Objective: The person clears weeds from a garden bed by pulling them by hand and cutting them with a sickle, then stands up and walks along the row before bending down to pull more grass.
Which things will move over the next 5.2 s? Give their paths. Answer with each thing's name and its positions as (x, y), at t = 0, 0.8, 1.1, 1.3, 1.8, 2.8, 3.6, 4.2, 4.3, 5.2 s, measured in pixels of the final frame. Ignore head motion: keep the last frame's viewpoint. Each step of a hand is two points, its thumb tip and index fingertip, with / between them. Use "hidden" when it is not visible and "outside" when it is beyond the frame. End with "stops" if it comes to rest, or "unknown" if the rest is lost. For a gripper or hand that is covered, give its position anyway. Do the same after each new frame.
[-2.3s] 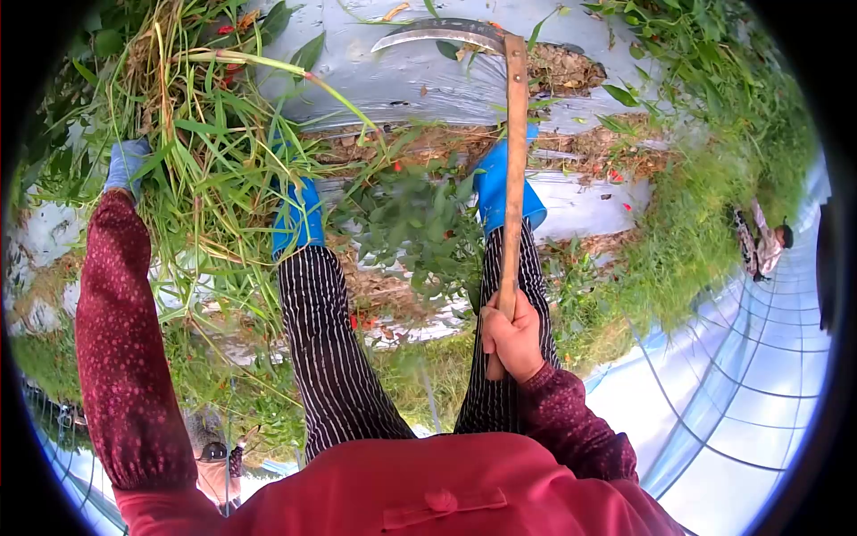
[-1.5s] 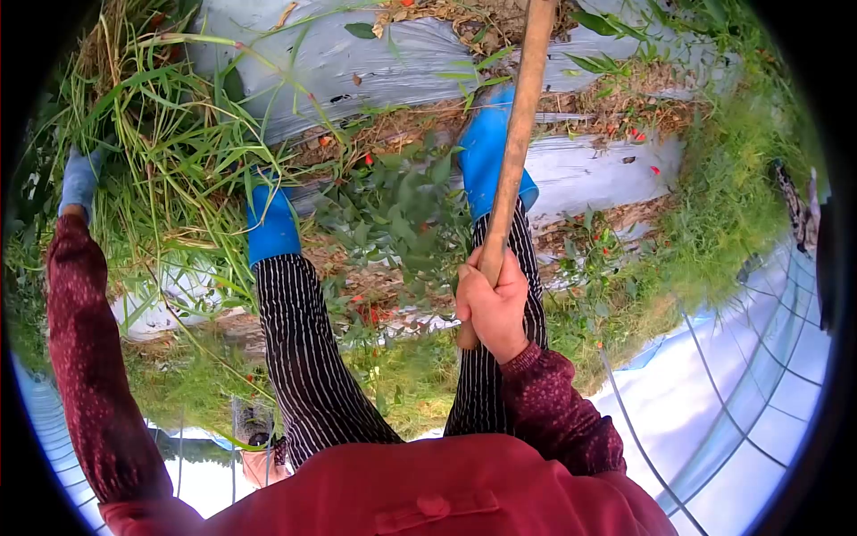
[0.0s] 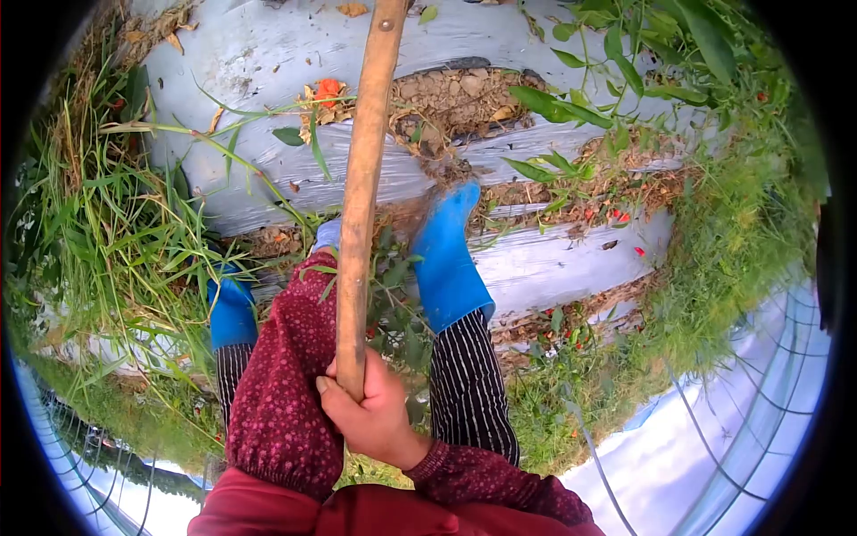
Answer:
wooden-handled sickle: (371, 114) (313, 144) (339, 139) (358, 155) (356, 178) (337, 172) (334, 150) (363, 118) (377, 118) (452, 98)
left hand: (342, 210)/(337, 211) (338, 216)/(328, 221) (338, 229)/(326, 234) (344, 222)/(336, 226) (344, 239)/(347, 250) (379, 212)/(380, 213) (349, 224)/(314, 209) (349, 227)/(343, 233) (339, 220)/(329, 227) unknown
right hand: (319, 381)/(332, 355) (299, 384)/(311, 358) (308, 370)/(319, 358) (318, 364)/(330, 356) (320, 368)/(330, 357) (312, 364)/(321, 356) (306, 369)/(318, 362) (318, 365)/(330, 357) (319, 358)/(334, 354) (325, 320)/(337, 320)

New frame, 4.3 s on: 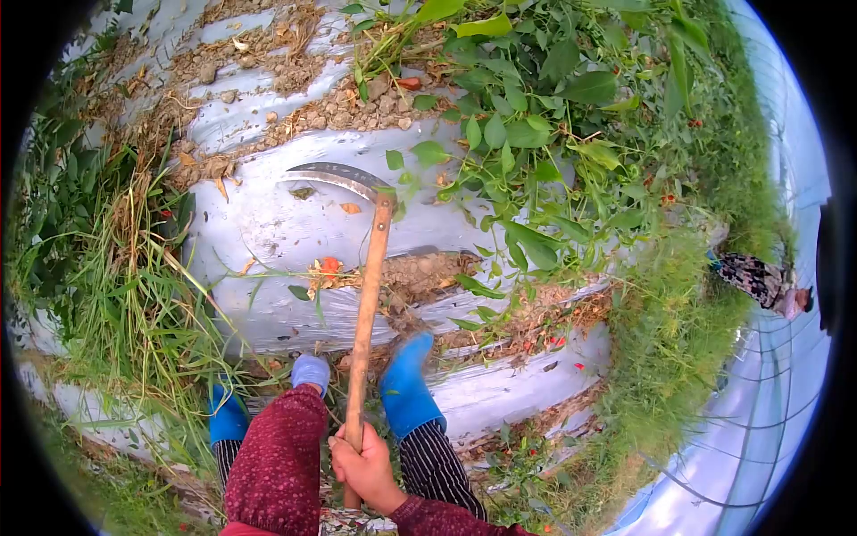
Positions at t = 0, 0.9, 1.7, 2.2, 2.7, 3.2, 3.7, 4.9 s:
wooden-handled sickle: (370, 297) (411, 286) (404, 287) (394, 296) (373, 287) (309, 272) (264, 278) hidden
small grass tuft with roots: (384, 47) (397, 45) (361, 108) (279, 243) (204, 282) (97, 271) (128, 273) hidden
left hand: (324, 357)/(315, 362) (387, 76)/(379, 66) (343, 116)/(333, 117) (285, 233)/(283, 242) (215, 284)/(205, 275) (103, 301)/(96, 293) (127, 306)/(123, 302) (33, 251)/(41, 249)
right hand: (330, 435)/(338, 434) (340, 408)/(345, 410) (334, 406)/(339, 408) (328, 403)/(337, 402) (315, 383)/(322, 382) (284, 390)/(289, 388) (257, 396)/(263, 395) unknown

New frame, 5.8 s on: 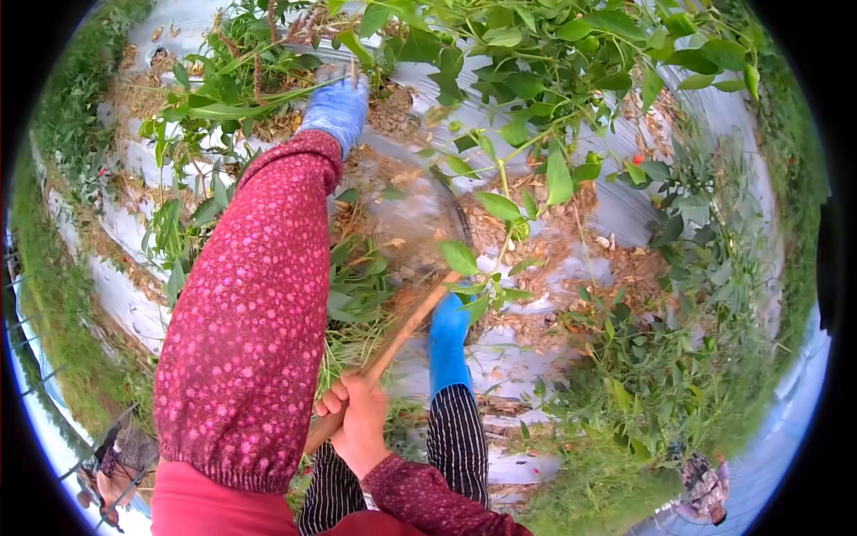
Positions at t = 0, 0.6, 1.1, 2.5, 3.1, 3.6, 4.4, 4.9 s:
wooden-handled sickle: (408, 326) (401, 321) (401, 332) (352, 358) (348, 362) (363, 395) (363, 480) (418, 481)
long-stemmed weed with seed head: (261, 105) (256, 126) (280, 148) (222, 358) (232, 358) (232, 358) hidden hidden
long-bladed grass stalk: (154, 289) (154, 289) (154, 289) (154, 289) (175, 276) (154, 413) (180, 494) (330, 499)
left hand: (352, 94)/(360, 67) (349, 118)/(346, 112) (379, 218)/(379, 211) (265, 373)/(264, 364) (206, 297)/(204, 286) (238, 410)/(238, 409) (217, 467)/(210, 462) (311, 434)/(311, 428)
right hand: (344, 373)/(349, 374) (336, 370)/(340, 371) (338, 368)/(342, 373) (333, 372)/(338, 386) (335, 382)/(341, 388) (349, 410)/(355, 417) (334, 503)/(337, 504) (383, 506)/(386, 508)

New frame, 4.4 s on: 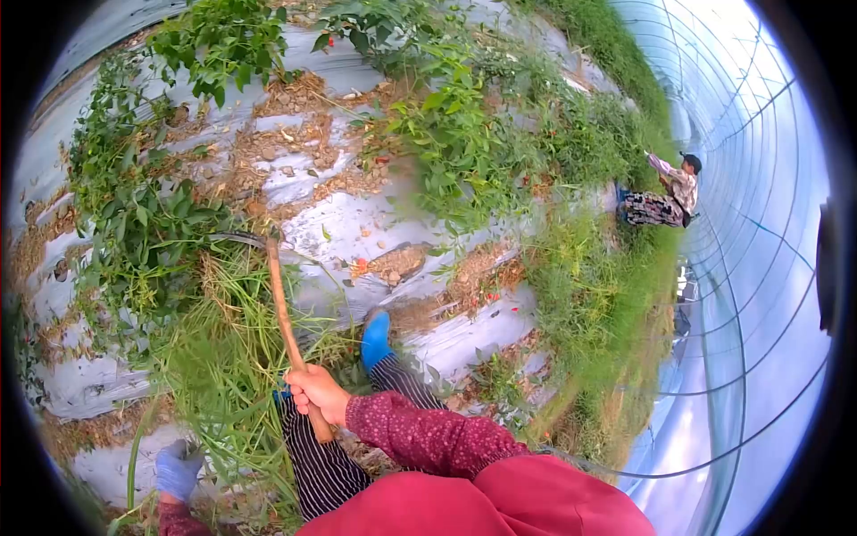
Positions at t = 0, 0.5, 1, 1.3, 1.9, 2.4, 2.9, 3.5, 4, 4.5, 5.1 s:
wooden-handled sickle: (283, 311) (351, 308) (338, 319) (348, 324) (356, 326) (369, 336) (371, 336) (383, 331) (448, 333) (493, 327) (536, 368)
large bundle of grassy weeds: (234, 342) (234, 342) (234, 342) (241, 308) (274, 308) (296, 307) (284, 306) (301, 316) (217, 314) (177, 367) (309, 112)
long-bladed grass stalk: (141, 449) (259, 342) (248, 306) hidden hidden hidden hidden hidden hidden hidden hidden
left hand: (197, 453)/(190, 453) (223, 309)/(222, 309) (217, 261)/(196, 263) (212, 269)/(177, 270) (263, 293)/(233, 303) (281, 309)/(257, 297) (288, 308)/(256, 292) (302, 313)/(279, 311) (223, 374)/(219, 360) (216, 479)/(190, 456) (66, 276)/(74, 239)
right hand: (289, 371)/(295, 374) (353, 364)/(358, 366) (343, 384)/(344, 380) (350, 391)/(351, 387) (355, 397)/(357, 394) (369, 390)/(371, 388) (373, 387)/(374, 388) (385, 392)/(386, 388) (442, 384)/(443, 383) (482, 367)/(485, 367) (514, 393)/(514, 397)

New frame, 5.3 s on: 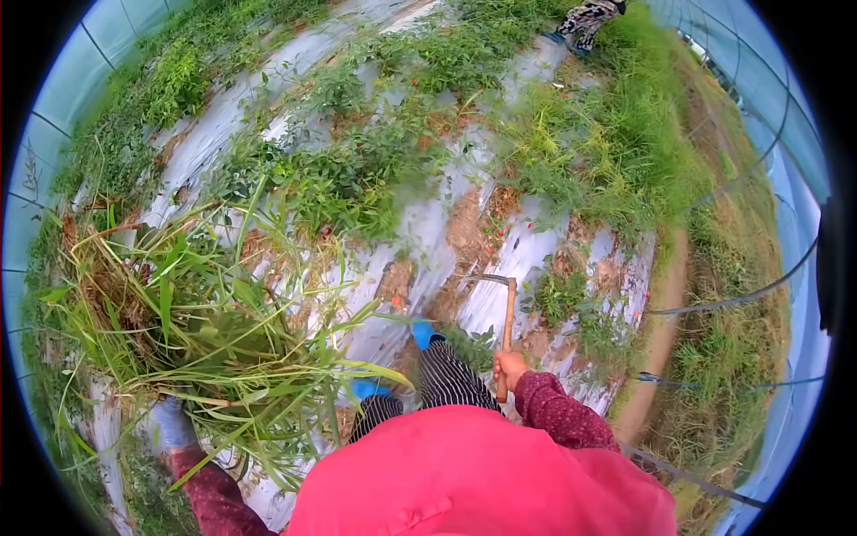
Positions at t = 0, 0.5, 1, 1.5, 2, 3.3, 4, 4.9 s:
wooden-handled sickle: (509, 324) (517, 332) (543, 257) (562, 272) (567, 288) (578, 321) (559, 344) (533, 414)
large bundle of grassy weeds: (181, 335) (190, 316) (262, 170) (343, 122) (458, 95) (509, 114) (516, 114) (555, 161)
left hand: (172, 387)/(169, 375) (182, 367)/(173, 354) (231, 204)/(220, 193) (316, 110)/(304, 107) (437, 75)/(429, 69) (481, 102)/(481, 90) (494, 98)/(489, 89) (542, 127)/(536, 121)
right hand: (493, 353)/(495, 357) (496, 354)/(498, 358) (532, 282)/(533, 286) (543, 289)/(544, 293) (546, 292)/(544, 297) (554, 316)/(553, 319) (539, 328)/(538, 328) (518, 387)/(516, 386)

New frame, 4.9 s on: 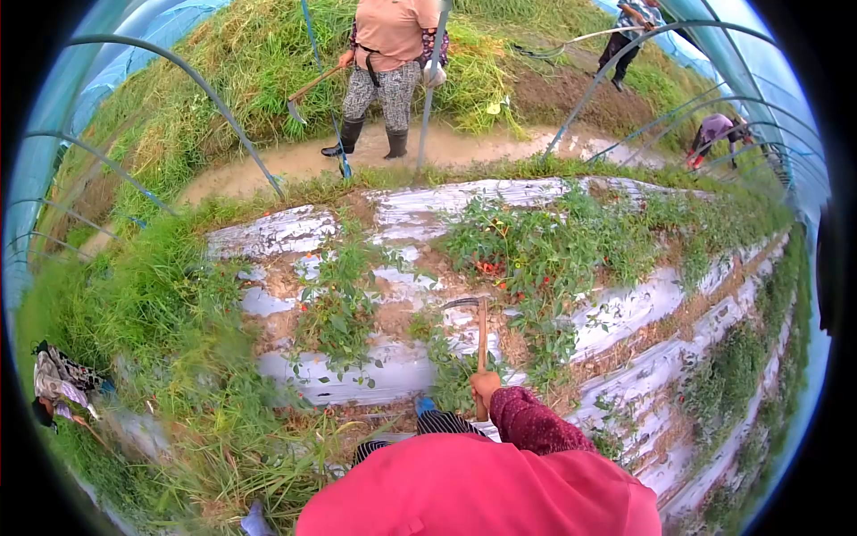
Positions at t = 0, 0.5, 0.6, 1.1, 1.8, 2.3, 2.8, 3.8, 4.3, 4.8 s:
wooden-handled sickle: (482, 342) (493, 347) (487, 347) (478, 337) (491, 333) (453, 278) (463, 312) (486, 289) (483, 235) (537, 234)
large bundle of grassy weeds: (261, 462) (264, 473) (259, 478) (264, 475) (262, 454) (263, 449) (247, 425) (252, 308) (270, 221) (343, 136)
left hand: (254, 499)/(252, 501) (254, 496)/(251, 503) (258, 499)/(254, 506) (265, 497)/(257, 507) (265, 483)/(252, 486) (267, 485)/(256, 487) (245, 458)/(229, 454) (243, 343)/(233, 348) (243, 250)/(235, 243) (313, 158)/(304, 150)
right hand: (470, 376)/(471, 379) (481, 374)/(481, 375) (476, 371)/(477, 374) (471, 363)/(474, 366) (484, 364)/(486, 368) (461, 341)/(465, 341) (468, 358)/(470, 360) (483, 329)/(485, 334) (473, 282)/(477, 288) (504, 275)/(506, 281)

